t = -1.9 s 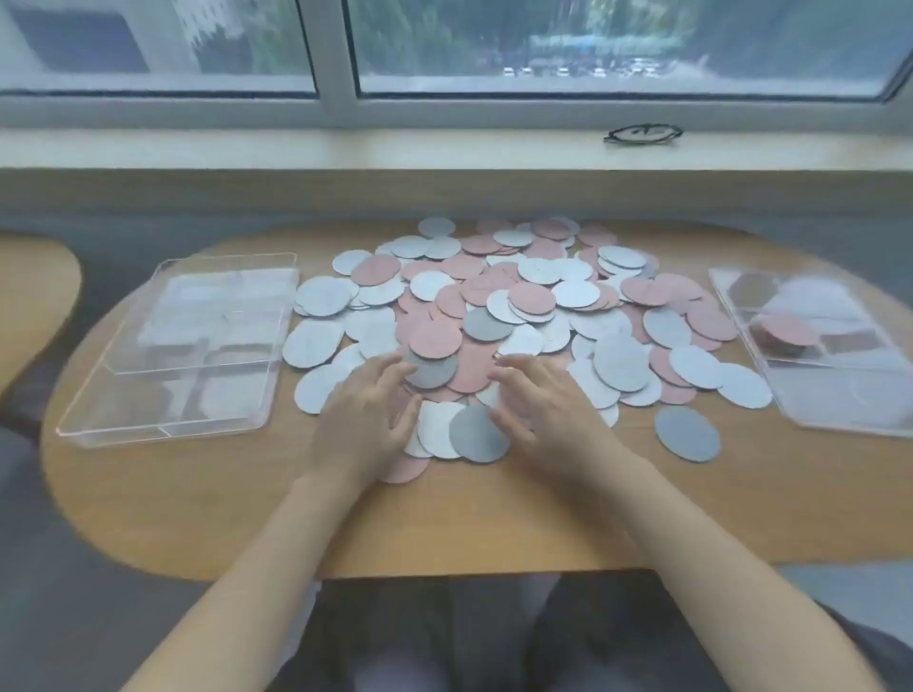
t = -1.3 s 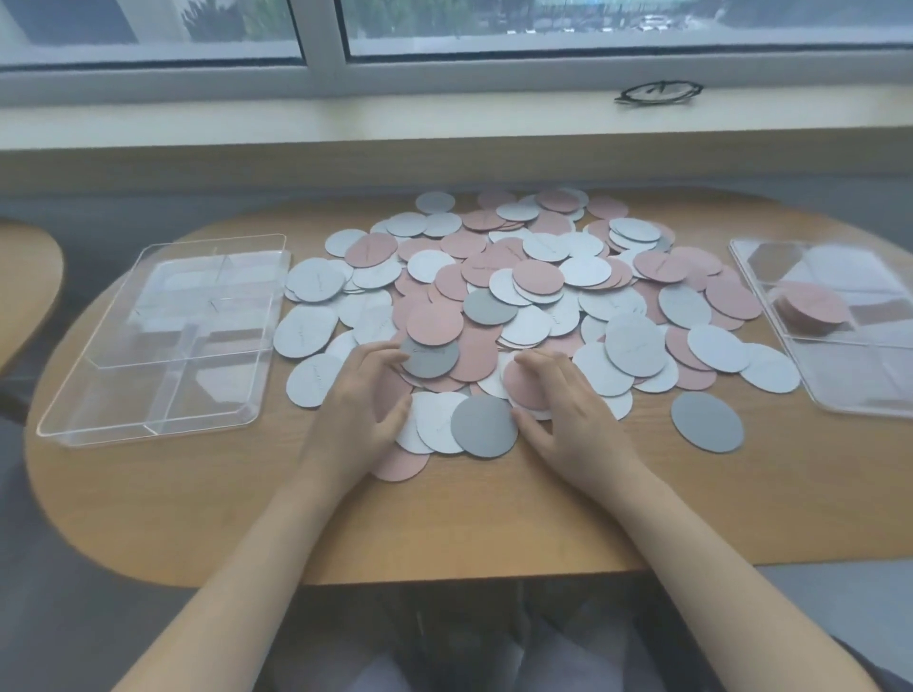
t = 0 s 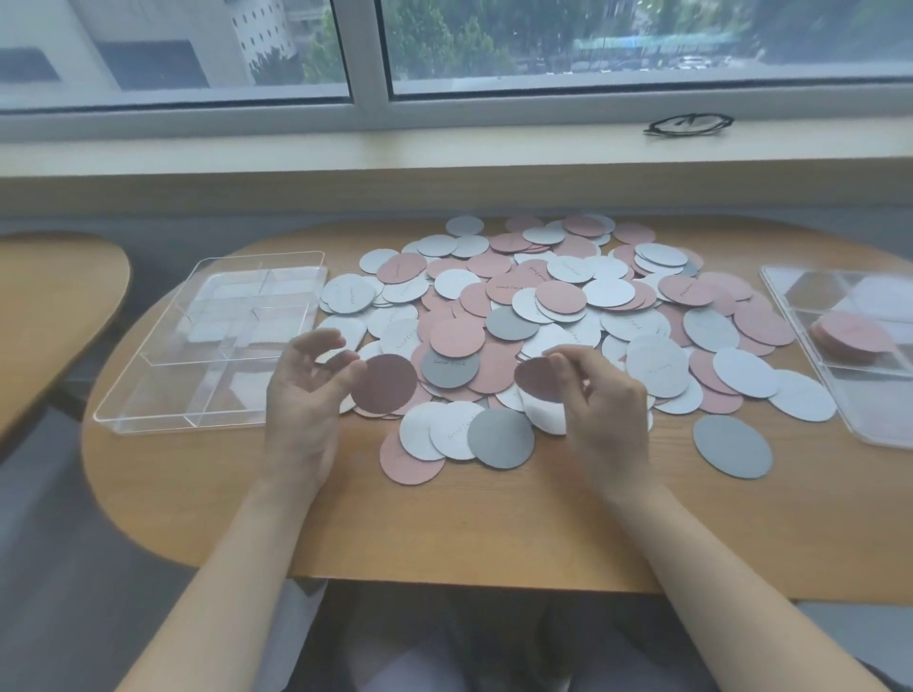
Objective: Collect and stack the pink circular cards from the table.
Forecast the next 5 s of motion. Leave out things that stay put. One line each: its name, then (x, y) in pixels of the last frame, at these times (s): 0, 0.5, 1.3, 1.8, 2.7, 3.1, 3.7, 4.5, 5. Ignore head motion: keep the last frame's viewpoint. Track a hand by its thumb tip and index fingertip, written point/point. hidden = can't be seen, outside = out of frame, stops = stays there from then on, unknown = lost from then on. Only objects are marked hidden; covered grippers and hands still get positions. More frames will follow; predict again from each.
stack of pink circular cards: (542, 378) (486, 395) (498, 385) (493, 381) (509, 379) (509, 379) (517, 371) (495, 383) (513, 381)
pink circular card: (382, 384) (476, 395) hidden hidden hidden hidden hidden hidden hidden
left hand: (363, 366)/(338, 334) (469, 369)/(456, 346) (399, 401)/(386, 352) (387, 380)/(383, 364) (460, 338)/(434, 305) (459, 342)/(443, 304) (435, 351)/(435, 317) (473, 390)/(478, 371) (457, 310)/(448, 293)
right hand: (561, 355)/(550, 358) (490, 396)/(498, 368) (513, 382)/(511, 367) (512, 376)/(508, 363) (521, 379)/(510, 359) (522, 379)/(512, 359) (532, 369)/(522, 343) (511, 393)/(496, 353) (518, 391)/(510, 365)

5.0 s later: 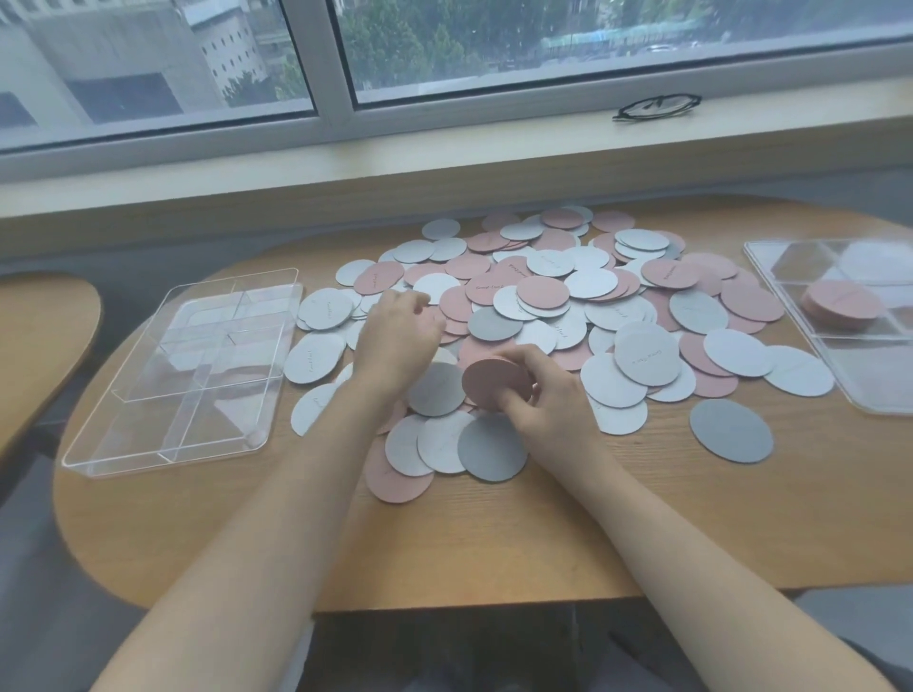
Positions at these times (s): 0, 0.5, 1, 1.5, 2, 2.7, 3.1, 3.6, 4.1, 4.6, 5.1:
stack of pink circular cards: (496, 384) (498, 382) (502, 380) (504, 370) (512, 366) (514, 363) (513, 365) (515, 367) (537, 357) (521, 359) (533, 353)
pink circular card: (435, 314) (434, 299) (433, 286) (466, 347) (490, 359) hidden hidden hidden hidden hidden hidden
left hand: (436, 316)/(426, 299) (467, 327)/(438, 317) (448, 299)/(438, 289) (444, 347)/(446, 328) (463, 355)/(482, 340) (449, 316)/(431, 295) (425, 313)/(424, 290) (479, 351)/(497, 345) (483, 375)/(477, 334) (483, 340)/(510, 331) (503, 360)/(466, 337)
right hand: (503, 394)/(492, 368) (505, 392)/(495, 367) (507, 392)/(499, 365) (508, 378)/(500, 350) (516, 377)/(523, 338) (523, 374)/(516, 344) (526, 375)/(513, 336) (525, 372)/(516, 340) (542, 366)/(538, 336) (534, 374)/(534, 336) (540, 365)/(542, 330)

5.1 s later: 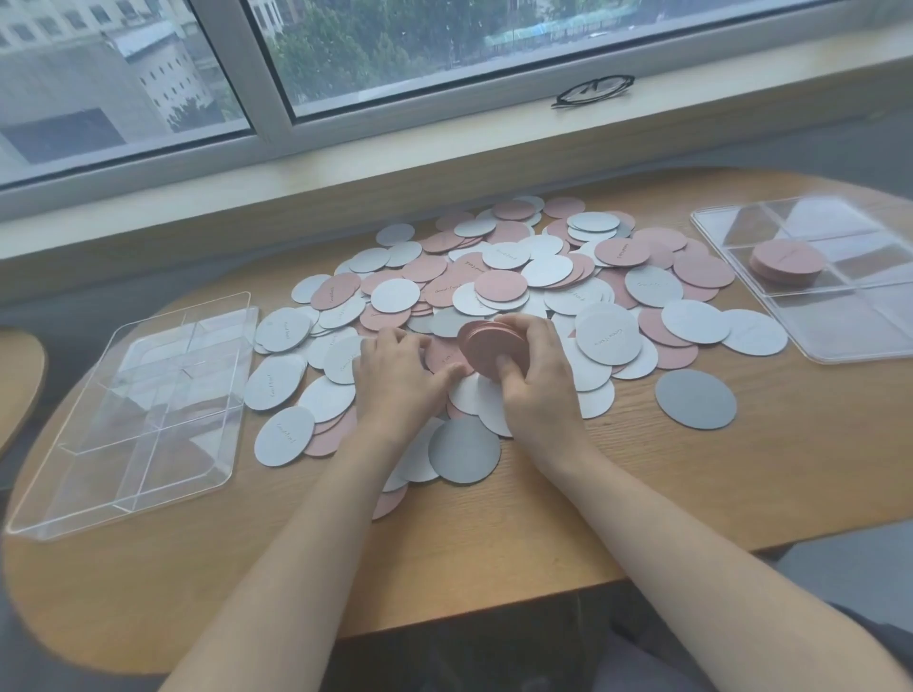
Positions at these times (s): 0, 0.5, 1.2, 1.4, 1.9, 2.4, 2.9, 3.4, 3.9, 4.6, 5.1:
stack of pink circular cards: (494, 348) (483, 357) (487, 358) (487, 358) (487, 359) (487, 359) (485, 357) (481, 350) (473, 359) (459, 374) (458, 376)
pink circular card: hidden (428, 394) (428, 394) (422, 396) (415, 375) (403, 338) (402, 322) (422, 316) hidden hidden hidden
gray circular card: (399, 399) (399, 399) (401, 395) (393, 400) (394, 395) (393, 383) (402, 366) (432, 409) stops
left hand: (466, 358)/(428, 340) (404, 343)/(411, 332) (427, 401)/(423, 355) (414, 398)/(426, 365) (405, 366)/(411, 350) (391, 346)/(386, 338) (389, 333)/(385, 317) (406, 312)/(398, 308) (441, 357)/(441, 325) (356, 438)/(348, 421) (343, 443)/(326, 426)
right hand: (502, 359)/(499, 324) (497, 365)/(484, 327) (500, 364)/(490, 329) (501, 366)/(489, 328) (500, 367)/(488, 330) (500, 366)/(487, 331) (498, 367)/(486, 330) (493, 365)/(486, 324) (487, 368)/(478, 319) (467, 384)/(456, 347) (465, 385)/(456, 349)

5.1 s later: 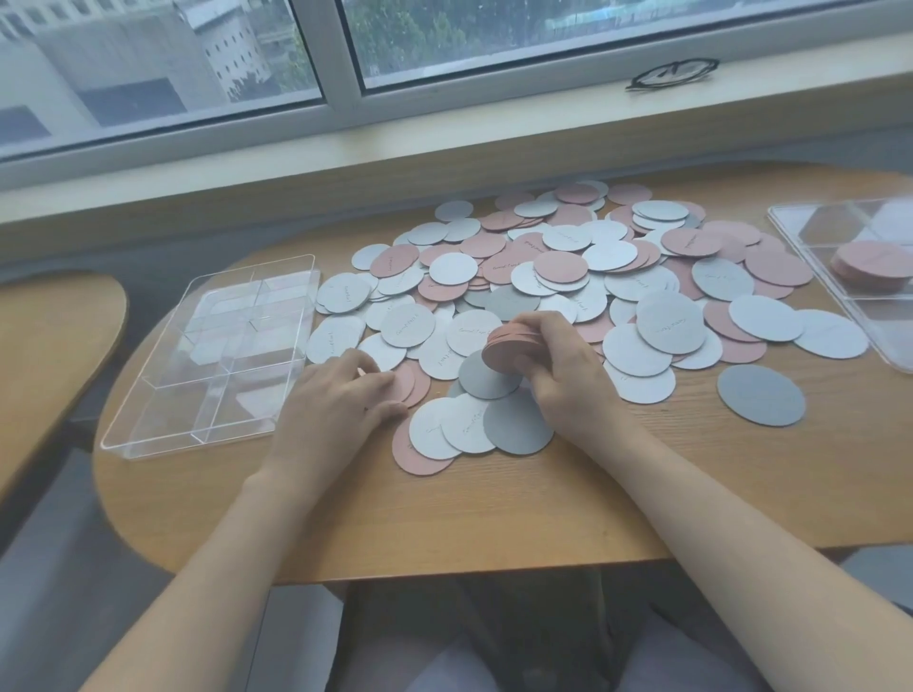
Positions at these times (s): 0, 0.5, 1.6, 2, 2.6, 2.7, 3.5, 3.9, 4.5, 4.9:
stack of pink circular cards: (515, 348) (506, 357) (496, 363) (498, 362) (498, 364) (497, 364) (490, 375) (484, 365) (495, 359) (496, 359)
pink circular card: (399, 385) (417, 359) hidden hidden hidden hidden hidden hidden hidden hidden
pink circular card: (417, 454) (417, 454) (417, 454) (408, 442) (379, 404) (378, 396) (473, 384) hidden hidden hidden
left hand: (397, 402)/(382, 385) (394, 343)/(396, 362) (465, 392)/(465, 324) (452, 469)/(445, 391) (355, 372)/(385, 353) (350, 361)/(377, 341) (449, 344)/(454, 330) (462, 371)/(449, 355) (382, 380)/(367, 368) (369, 355)/(361, 368)
right hand: (521, 358)/(516, 322) (514, 368)/(504, 328) (507, 374)/(499, 329) (509, 373)/(501, 330) (506, 375)/(500, 332) (504, 376)/(500, 332) (483, 389)/(490, 329) (508, 375)/(489, 323) (507, 371)/(495, 319) (509, 371)/(497, 318)

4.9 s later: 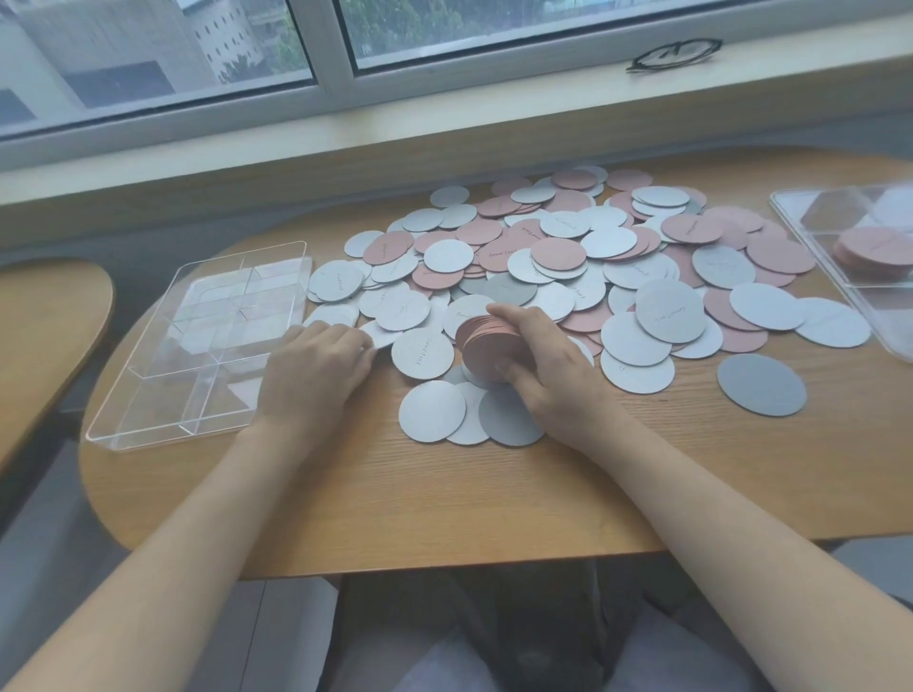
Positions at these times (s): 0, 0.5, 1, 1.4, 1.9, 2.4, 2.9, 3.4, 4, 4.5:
stack of pink circular cards: (492, 348) (493, 349) (492, 349) (489, 353) (498, 344) (506, 358) (505, 359) (508, 362) (513, 368) (518, 364)
pink circular card: hidden (376, 362) (398, 362) (486, 362) hidden hidden hidden hidden hidden hidden
pink circular card: hidden hidden hidden hidden hidden (587, 319) (587, 319) (579, 326) (556, 330) (532, 334)
left hand: (362, 344)/(354, 357) (351, 330)/(358, 327) (365, 331)/(367, 338) (452, 343)/(447, 349) (495, 371)/(483, 314) (513, 381)/(496, 339) (512, 380)/(497, 345) (519, 385)/(501, 352) (514, 393)/(506, 345) (513, 392)/(505, 333)
right hand: (505, 360)/(493, 306) (506, 360)/(495, 306) (505, 360)/(495, 305) (515, 350)/(491, 301) (502, 362)/(494, 304) (596, 318)/(584, 301) (593, 355)/(592, 305) (598, 339)/(596, 335) (586, 309)/(578, 316) (543, 334)/(543, 331)

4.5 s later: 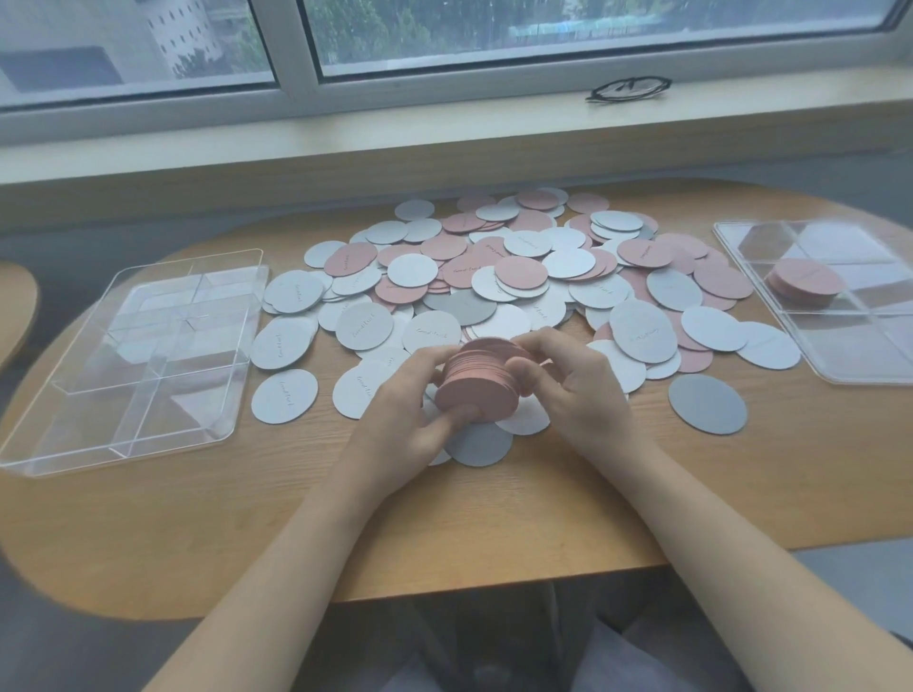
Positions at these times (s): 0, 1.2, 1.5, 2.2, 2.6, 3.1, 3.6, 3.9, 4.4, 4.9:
stack of pink circular cards: (479, 382) (478, 386) (477, 387) (479, 382) (482, 386) (484, 392) (482, 395) (479, 390) (460, 401) (464, 407)
pink circular card: hidden (542, 339) (517, 347) hidden hidden hidden hidden hidden hidden hidden
pink circular card: hidden hidden hidden hidden hidden (639, 333) (544, 382) (522, 356) hidden hidden
left hand: (475, 411)/(467, 351) (480, 411)/(466, 366) (480, 411)/(468, 363) (477, 405)/(465, 343) (482, 410)/(471, 351) (479, 418)/(477, 368) (479, 421)/(477, 372) (473, 416)/(476, 362) (456, 428)/(448, 378) (459, 434)/(454, 385)
right hand: (505, 354)/(505, 350) (546, 335)/(563, 325) (531, 345)/(544, 329) (490, 382)/(483, 327) (609, 342)/(598, 321) (615, 347)/(624, 332) (541, 414)/(561, 397) (524, 340)/(539, 336) (469, 339)/(473, 328) (462, 339)/(464, 313)

